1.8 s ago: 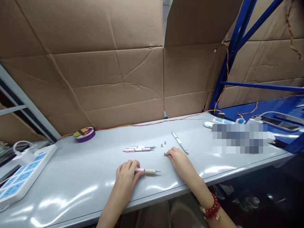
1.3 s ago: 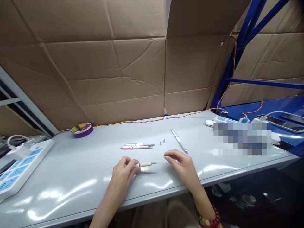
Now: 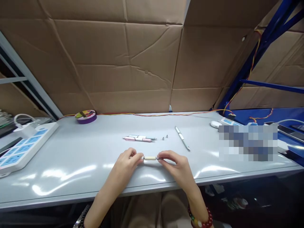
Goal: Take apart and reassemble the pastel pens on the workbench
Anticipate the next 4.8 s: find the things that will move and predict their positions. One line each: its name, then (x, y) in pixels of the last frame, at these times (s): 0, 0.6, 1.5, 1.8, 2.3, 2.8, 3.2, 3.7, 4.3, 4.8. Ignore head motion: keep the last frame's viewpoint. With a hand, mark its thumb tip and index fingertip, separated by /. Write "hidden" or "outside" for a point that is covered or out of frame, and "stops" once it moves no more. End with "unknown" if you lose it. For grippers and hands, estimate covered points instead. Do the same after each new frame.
cream pastel pen: (144, 158) (145, 160) (146, 160) (145, 162) (145, 161) (146, 162) (146, 163) (147, 163) (145, 168) (142, 173)
left hand: (141, 159)/(143, 161) (143, 161)/(144, 161) (144, 162)/(146, 163) (144, 162)/(145, 165) (143, 161)/(145, 164) (145, 163)/(147, 164) (146, 164)/(145, 166) (146, 164)/(146, 165) (145, 168)/(143, 155) (113, 170)/(138, 163)
right hand: (161, 160)/(158, 157) (160, 156)/(159, 165) (158, 161)/(157, 159) (160, 162)/(158, 163) (159, 163)/(157, 158) (159, 162)/(159, 165) (162, 161)/(160, 163) (161, 163)/(158, 162) (163, 164)/(163, 162) (161, 169)/(161, 165)

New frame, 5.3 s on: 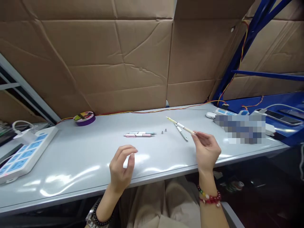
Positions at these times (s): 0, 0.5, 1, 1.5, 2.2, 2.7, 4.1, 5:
cream pastel pen: (181, 125) (176, 130) (175, 131) stops
pink pastel pen: (139, 136) (139, 136) (139, 136) (139, 136) (138, 142) (145, 155) (146, 152) (149, 156)
small silver pen tip: (162, 132) (162, 132) hidden hidden hidden (158, 148) (164, 149) hidden
left hand: (131, 154)/(137, 153) (133, 156)/(139, 157) (131, 158)/(137, 159) (129, 160)/(136, 161) (137, 151)/(140, 144) (143, 155)/(146, 156) (143, 153)/(146, 153) (145, 156)/(149, 158)
right hand: (192, 135)/(196, 134) (182, 139)/(179, 140) (166, 132)/(162, 133) (153, 134)/(152, 136) (148, 146)/(146, 147) (159, 149)/(157, 151) (164, 149)/(161, 150) (163, 151)/(164, 161)

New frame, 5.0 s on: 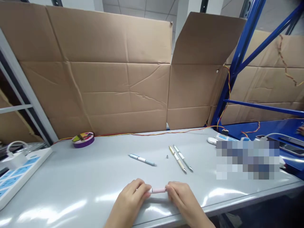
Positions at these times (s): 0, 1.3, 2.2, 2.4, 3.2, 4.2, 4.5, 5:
pink pastel pen: (151, 191) (151, 194) (151, 195) (152, 193) (171, 155) (174, 157) stops
blue pastel pen: (142, 160) (142, 160) (142, 160) (142, 160) (142, 160) (142, 160) (142, 160) (143, 181)
left hand: (146, 190)/(151, 194) (148, 191)/(151, 194) (149, 194)/(151, 195) (150, 195)/(151, 189) (134, 188)/(138, 175) (144, 187)/(147, 181) (143, 185)/(145, 177) (141, 186)/(145, 171)
right hand: (166, 184)/(168, 200) (165, 189)/(169, 202) (166, 188)/(173, 205) (171, 185)/(175, 202) (188, 166)/(185, 160) (166, 156)/(167, 156) (155, 156)/(154, 156) (155, 188)/(152, 190)

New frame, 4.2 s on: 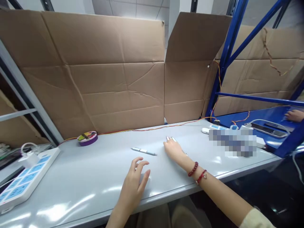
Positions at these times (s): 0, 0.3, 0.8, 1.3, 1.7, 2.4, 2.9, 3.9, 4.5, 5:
blue pastel pen: (143, 151) (143, 151) (146, 168) (153, 171) (154, 171) (151, 169) (152, 169) (152, 171) (152, 173) (152, 175)
small silver pen tip: hidden hidden hidden hidden (171, 167) (176, 161) (181, 156) (163, 167) stops
left hand: (147, 170)/(149, 166) (146, 170)/(148, 164) (145, 171)/(147, 159) (150, 172)/(152, 173) (152, 173)/(154, 173) (147, 174)/(157, 165) (148, 173)/(154, 168) (149, 174)/(154, 170) (148, 174)/(152, 175) (153, 176)/(153, 177)
right hand: (165, 147)/(165, 147) (155, 147)/(154, 147) (156, 172)/(154, 174) (178, 161)/(177, 161) (172, 167)/(170, 167) unknown

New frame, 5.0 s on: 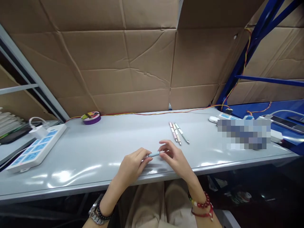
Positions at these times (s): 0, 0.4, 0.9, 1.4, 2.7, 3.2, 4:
blue pastel pen: (148, 156) (149, 156) (152, 157) (150, 156) (143, 161) (152, 146) (154, 136)
green pastel pen: (181, 133) (181, 133) (181, 133) (181, 133) (181, 133) (181, 133) (151, 133)
left hand: (150, 157)/(150, 157) (150, 158)/(152, 158) (151, 159)/(152, 160) (150, 158)/(151, 155) (134, 157)/(142, 156) (125, 151)/(132, 146) (145, 154)/(148, 150)
right hand: (160, 152)/(158, 147) (161, 151)/(162, 160) (161, 150)/(167, 162) (158, 154)/(165, 165) (157, 160)/(162, 172) (168, 147)/(167, 155) (159, 139)/(155, 130)

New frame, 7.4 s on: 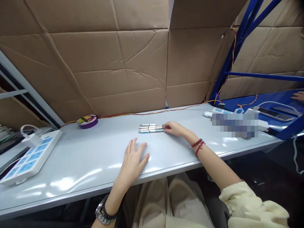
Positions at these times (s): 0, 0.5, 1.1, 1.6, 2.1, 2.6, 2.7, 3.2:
blue pastel pen: (152, 131) (155, 149) (152, 150) stops
left hand: (147, 153)/(147, 145) (151, 153)/(151, 150) (150, 151)/(148, 153) (151, 152)/(153, 147) (147, 150)/(149, 155) (150, 153)/(151, 154) (150, 152)/(152, 153) (151, 156)/(160, 149)
right hand: (166, 130)/(166, 131) (172, 139)/(177, 150) (168, 142)/(168, 148) (170, 151)/(163, 151) (165, 144)/(169, 152) (166, 147)/(163, 146) stops

